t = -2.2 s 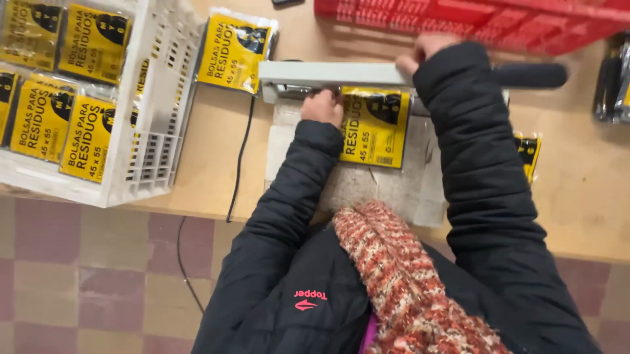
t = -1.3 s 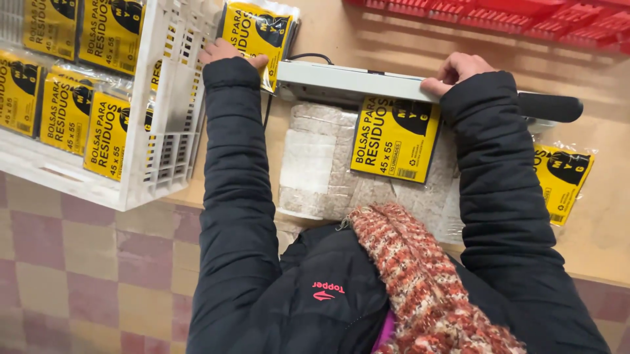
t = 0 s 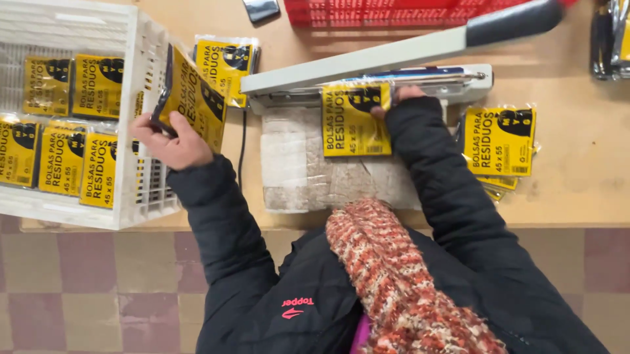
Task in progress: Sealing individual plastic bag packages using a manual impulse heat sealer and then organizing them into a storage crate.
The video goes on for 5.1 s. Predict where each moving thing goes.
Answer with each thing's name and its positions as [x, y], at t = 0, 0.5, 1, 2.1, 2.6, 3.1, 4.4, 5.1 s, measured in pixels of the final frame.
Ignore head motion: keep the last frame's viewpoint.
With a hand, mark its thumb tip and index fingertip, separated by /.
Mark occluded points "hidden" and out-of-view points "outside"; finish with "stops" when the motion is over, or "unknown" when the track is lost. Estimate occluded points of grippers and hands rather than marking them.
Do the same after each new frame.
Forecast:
grey heat sealer lever with black handle: [404, 51] [404, 51] [404, 51] [350, 71] [350, 71] [353, 72] [372, 61] [372, 61]
yellow trash bag package: [356, 120] [478, 144] [491, 132] [491, 132] [491, 132] [491, 132] [491, 132] hidden
yellow trash bag package: [194, 103] [324, 147] [354, 153] [350, 127] [346, 130] [346, 130] [443, 136] [486, 128]
yellow trash bag package: [224, 71] [224, 71] [224, 71] [224, 71] [227, 81] [229, 80] [327, 141] [354, 137]
left hand: [172, 117]/[155, 118] [288, 153]/[280, 145] [313, 154]/[307, 146] [314, 106]/[308, 109] [215, 97]/[200, 107] [213, 98]/[209, 105] [288, 147]/[279, 140] [315, 138]/[313, 137]
right hand: [372, 115]/[390, 100] [479, 142]/[501, 135] [384, 125]/[380, 121] [363, 76]/[380, 70] [363, 81]/[380, 76] [363, 79]/[379, 75] [465, 142]/[477, 135] [380, 114]/[378, 105]

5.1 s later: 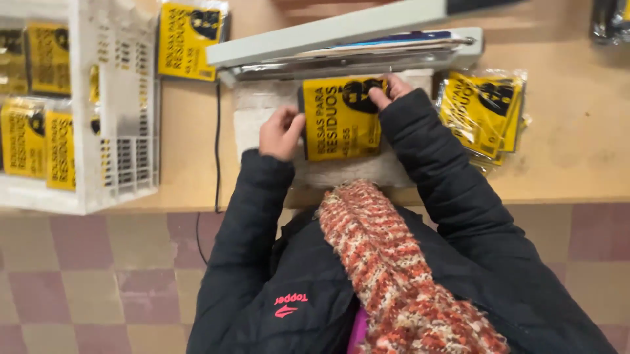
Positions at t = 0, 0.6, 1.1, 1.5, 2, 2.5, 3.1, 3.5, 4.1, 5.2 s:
grey heat sealer lever with black handle: [359, 26] [360, 11] [350, 44] [344, 45] [340, 46] [352, 48] [361, 22] stops
yellow trash bag package: [343, 118] [337, 92] [336, 101] [336, 101] [336, 101] [336, 101] [336, 101] [346, 86] [476, 111] [476, 111]
yellow trash bag package: [191, 41] [191, 41] [191, 41] [205, 43] [210, 46] [180, 46] [279, 138] [281, 131] [326, 120] [327, 145]
left hand: [302, 119]/[300, 118] [302, 89]/[295, 91] [286, 83]/[280, 88] [200, 61]/[180, 72] [206, 64]/[191, 66] [169, 61]/[151, 55] [261, 154]/[236, 142] [265, 121]/[241, 108] [289, 105]/[282, 106] [285, 135]/[286, 132]
right hand: [371, 91]/[369, 81] [361, 31]/[373, 31] [356, 46]/[378, 38] [357, 49]/[380, 40] [355, 51]/[377, 41] [357, 48]/[377, 41] [370, 73]/[384, 64] [371, 75]/[387, 55] [388, 109]/[393, 77] [390, 161]/[384, 132]

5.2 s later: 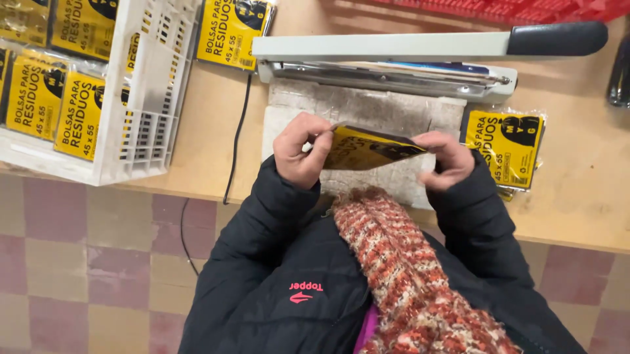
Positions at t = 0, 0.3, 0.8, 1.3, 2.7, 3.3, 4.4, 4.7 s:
grey heat sealer lever with black handle: [428, 44] [428, 44] [428, 44] [421, 49] [402, 54] [404, 50] [435, 44] [435, 44]
yellow trash bag package: [372, 149] [375, 168] [369, 116] [370, 109] [375, 104] [375, 104] [375, 104] [377, 110]
yellow trash bag package: [233, 31] [233, 31] [233, 31] [233, 31] [241, 19] [244, 25] [197, 115] [269, 121]
left hand: [327, 133]/[330, 130] [323, 142]/[325, 140] [333, 83]/[329, 85] [333, 79]/[326, 82] [236, 28]/[216, 25] [244, 42]/[219, 41] [180, 122]/[168, 112] [238, 129]/[232, 119]
right hand: [424, 173]/[422, 144] [436, 170]/[435, 169] [407, 78]/[411, 77] [398, 37]/[420, 31] [396, 55]/[413, 54] [396, 55]/[412, 54] [410, 75]/[417, 70] [397, 103]/[413, 88]

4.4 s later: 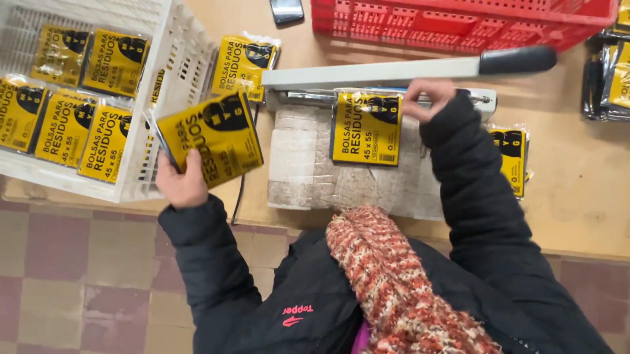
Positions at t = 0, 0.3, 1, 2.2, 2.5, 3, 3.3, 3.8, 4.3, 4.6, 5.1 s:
grey heat sealer lever with black handle: [408, 70] [408, 70] [408, 70] [389, 89] [389, 93] [393, 90] [395, 93] [394, 97] [289, 46] stops
yellow trash bag package: [367, 129] [370, 137] [501, 155] [501, 155] [501, 155] [501, 155] [501, 155] [501, 155] [501, 155] hidden hidden
yellow trash bag package: [210, 140] [268, 143] [370, 160] [368, 134] [372, 136] [372, 136] [372, 136] [376, 139] [393, 152] [434, 150] [395, 165]
stack of yellow trash bag packages: [509, 165] [509, 165] [509, 165] [509, 165] [509, 165] [509, 165] [509, 165] [509, 165] [509, 165] [509, 165] [401, 170]
left hand: [194, 148]/[184, 139] [245, 154]/[240, 145] [339, 158]/[338, 150] [336, 110]/[329, 112] [338, 120]/[329, 123] [343, 136]/[331, 141] [364, 161]/[348, 129] [375, 159]/[375, 156] [382, 188]/[392, 178] [409, 181]/[405, 152] [385, 150]/[366, 148]
right hand: [397, 106]/[402, 101] [388, 131]/[402, 118] [426, 148]/[419, 131] [386, 88]/[402, 83] [387, 91]/[403, 88] [389, 92]/[405, 90] [392, 93]/[407, 90] [401, 86]/[412, 83] [413, 159]/[424, 145] [447, 161]/[451, 145] [412, 182]/[431, 177]

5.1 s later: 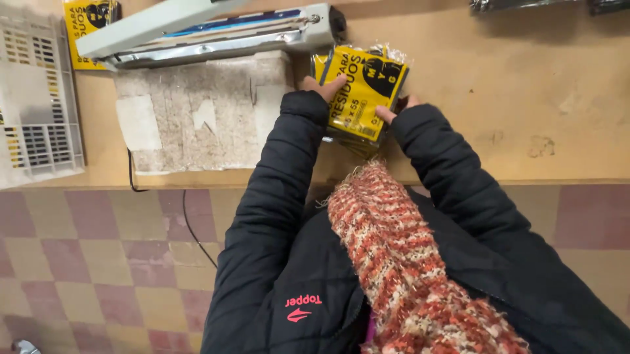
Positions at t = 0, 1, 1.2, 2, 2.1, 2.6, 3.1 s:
stack of yellow trash bag packages: [360, 98] [445, 74] [453, 75] outside outside outside outside
left hand: [344, 78]/[328, 81] [410, 51]/[415, 34] [412, 46]/[423, 33] outside outside outside outside
right hand: [381, 109]/[407, 98] [485, 57]/[467, 54] [484, 56]/[471, 49] outside outside outside outside

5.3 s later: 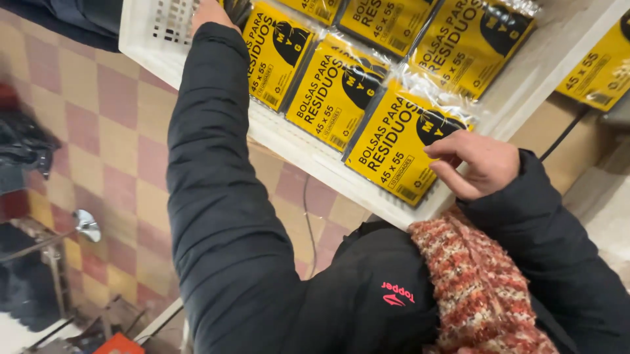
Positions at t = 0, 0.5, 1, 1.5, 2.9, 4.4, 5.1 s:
bunch of yellow trash bag packages: [232, 10] [369, 71] outside [529, 188] hidden hidden hidden
small stack of yellow trash bag packages: [600, 64] [600, 64] [600, 64] [600, 64] [588, 212] [531, 216] [531, 216]
right hand: [434, 162]/[434, 152] [456, 139]/[477, 84] outside [557, 190]/[598, 167] [592, 201]/[627, 177] [431, 75]/[426, 70] [467, 46]/[458, 26]

